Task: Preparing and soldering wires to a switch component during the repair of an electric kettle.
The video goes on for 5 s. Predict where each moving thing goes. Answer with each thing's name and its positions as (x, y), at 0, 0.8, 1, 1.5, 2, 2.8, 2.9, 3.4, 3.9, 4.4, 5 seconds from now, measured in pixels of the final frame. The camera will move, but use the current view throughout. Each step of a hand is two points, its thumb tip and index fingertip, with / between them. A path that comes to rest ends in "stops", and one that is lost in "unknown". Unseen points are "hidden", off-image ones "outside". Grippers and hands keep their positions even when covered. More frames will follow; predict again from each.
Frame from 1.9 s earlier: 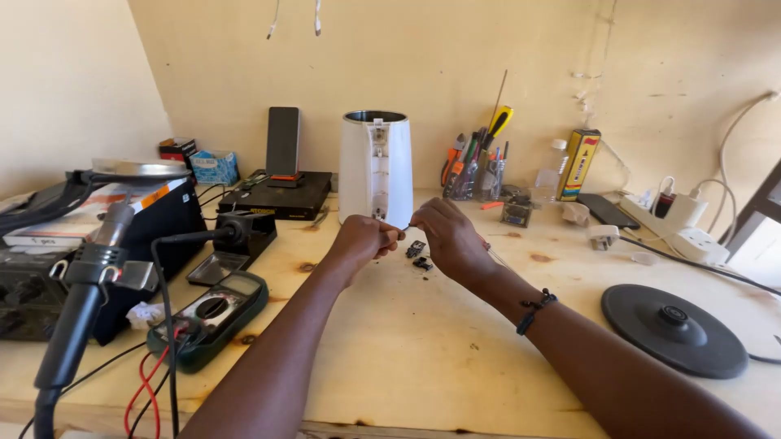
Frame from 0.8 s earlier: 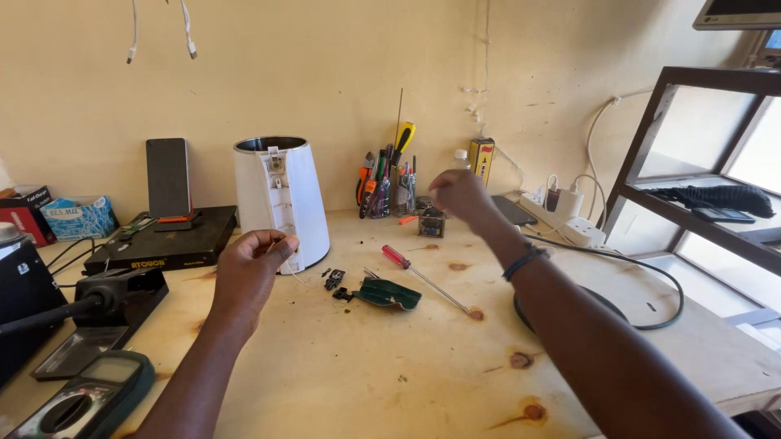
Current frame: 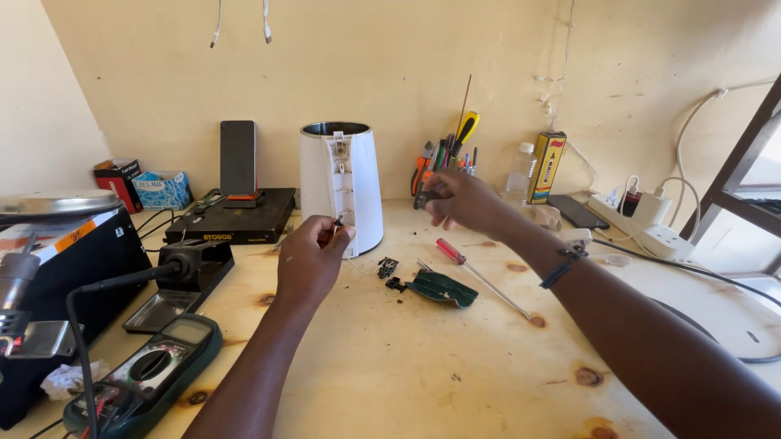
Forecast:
black kettle switch: (423, 198) (485, 215) (486, 214) (490, 212) (490, 212) (490, 212) (490, 212) (490, 212) (486, 213) (483, 214) (380, 235)
thin white kettle wires: (338, 229) (334, 238) (329, 236) (328, 233) (323, 236) (331, 241) (331, 241) (335, 242) (331, 241) (330, 241) (361, 260)
dark green kettle handle cover: (443, 288) (443, 288) (443, 288) (487, 266) (519, 279) (558, 281) stops
broken black switch body: (387, 267) (387, 267) (387, 267) (387, 267) (387, 267) (387, 267) (387, 267) (399, 238) (411, 224) (411, 224) hidden
small black plastic switch fragment: (395, 284) (395, 284) (395, 284) (395, 284) (395, 284) (394, 283) (395, 285) (442, 231) stops
red-handled screwdriver: (465, 263) (465, 263) (465, 263) (465, 263) (466, 261) (503, 264) stops
left hand: (351, 231)/(344, 231) (347, 240)/(347, 238) (340, 237)/(341, 235) (337, 234)/(334, 232) (333, 239)/(331, 235) (300, 227)/(302, 229) (303, 228)/(303, 229) (309, 231)/(309, 233) (315, 228)/(315, 228) (320, 226)/(316, 222) (362, 235)/(358, 226)
right hand: (432, 209)/(428, 192) (489, 210)/(481, 203) (449, 221)/(444, 216) (498, 264)/(481, 251) (467, 253)/(471, 248) (421, 316)/(370, 316) (429, 317)/(374, 314) (396, 280)/(385, 262) (450, 203)/(444, 201) (488, 216)/(476, 210) (381, 245)/(369, 226)

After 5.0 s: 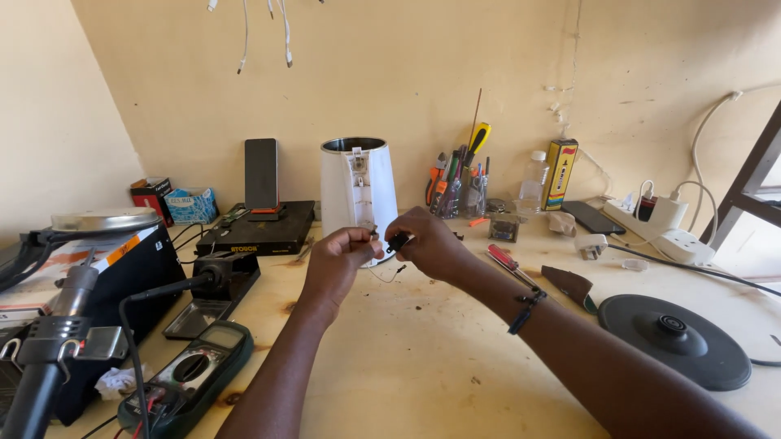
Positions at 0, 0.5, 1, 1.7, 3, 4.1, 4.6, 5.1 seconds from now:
black kettle switch: (398, 241) (402, 236) (403, 238) (400, 236) (394, 232) (356, 227) (366, 234) (366, 233)
left hand: (380, 242)/(376, 233) (381, 245)/(383, 238) (389, 253)/(389, 244) (385, 252)/(387, 246) (388, 242)/(381, 231) (358, 230)/(360, 234) (364, 238)/(370, 237) (363, 239)/(371, 236)
right hand: (398, 252)/(386, 234) (408, 245)/(393, 225) (406, 238)/(393, 222) (398, 242)/(394, 218) (391, 241)/(380, 210) (388, 242)/(402, 229) (394, 246)/(388, 236) (390, 249)/(382, 246)

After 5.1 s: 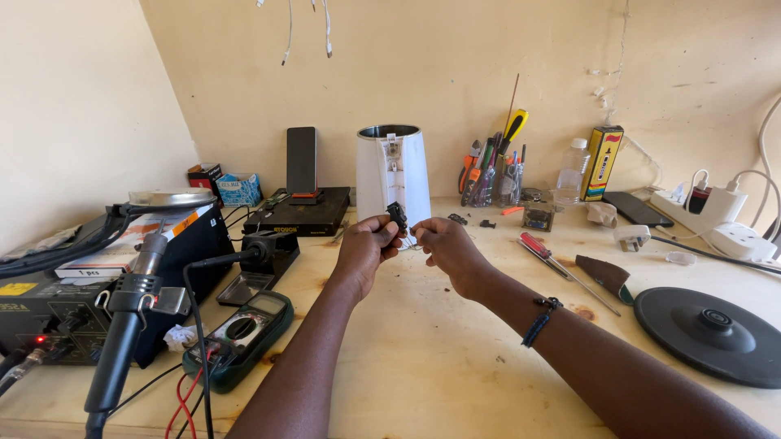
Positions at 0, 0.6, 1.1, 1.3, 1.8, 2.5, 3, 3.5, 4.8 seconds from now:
left hand: (395, 224)/(402, 221) (396, 226)/(402, 219) (399, 227)/(404, 220) (397, 226)/(404, 219) (397, 226)/(403, 219) (397, 225)/(394, 204) (400, 228)/(399, 204) (391, 227)/(390, 201) (398, 235)/(396, 215)

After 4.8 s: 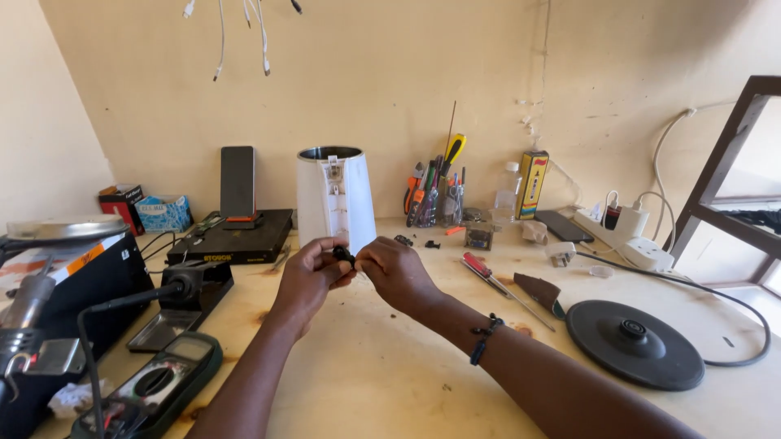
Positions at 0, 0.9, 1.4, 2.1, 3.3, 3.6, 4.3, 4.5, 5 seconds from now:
thin white kettle wires: (359, 271) (366, 274) (365, 275) (363, 277) (346, 279) (346, 280) stops
orange-handled needle-nose pliers: hidden (432, 184) (430, 181) (434, 128) (399, 257) (396, 261) stops
left hand: (346, 263)/(344, 241) (349, 260)/(349, 247) (348, 261)/(351, 249) (346, 259)/(346, 246) (330, 257)/(337, 241) (333, 257)/(340, 243) (336, 259)/(342, 243) stops
right hand: (362, 257)/(360, 265) (413, 203)/(422, 208) (417, 202)/(424, 201) (416, 132)/(427, 138) (420, 258)/(404, 245) (417, 262)/(401, 251) (416, 259)/(405, 252) (409, 260)/(410, 255) (412, 268)/(409, 255)

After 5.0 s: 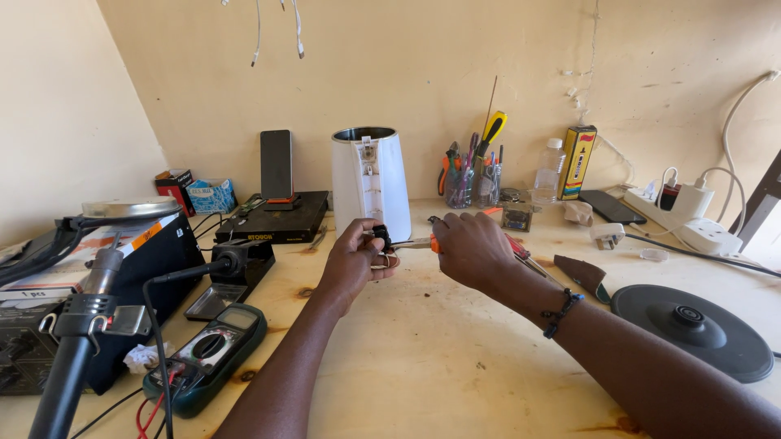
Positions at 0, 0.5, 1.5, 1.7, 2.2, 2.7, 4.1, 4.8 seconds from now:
black kettle switch: (382, 237) (383, 237) (374, 230) (374, 229) (364, 207) (374, 216) (380, 227) (381, 225)
thin white kettle wires: (386, 261) (386, 261) (378, 256) (378, 256) (370, 232) (382, 242) hidden hidden
orange-handled needle-nose pliers: (433, 244) (435, 244) (447, 246) (446, 247) (444, 258) (446, 240) (410, 268) (414, 264)
left hand: (376, 240)/(383, 225) (379, 240)/(386, 227) (365, 231)/(375, 211) (365, 231)/(375, 210) (356, 209)/(361, 195) (374, 217)/(370, 221) (381, 230)/(374, 216) (385, 232)/(376, 214)
right hand: (447, 247)/(443, 234) (451, 250)/(446, 240) (464, 256)/(465, 245) (462, 259)/(464, 246) (459, 270)/(462, 254) (461, 248)/(460, 241) (406, 292)/(418, 281) (412, 286)/(424, 270)

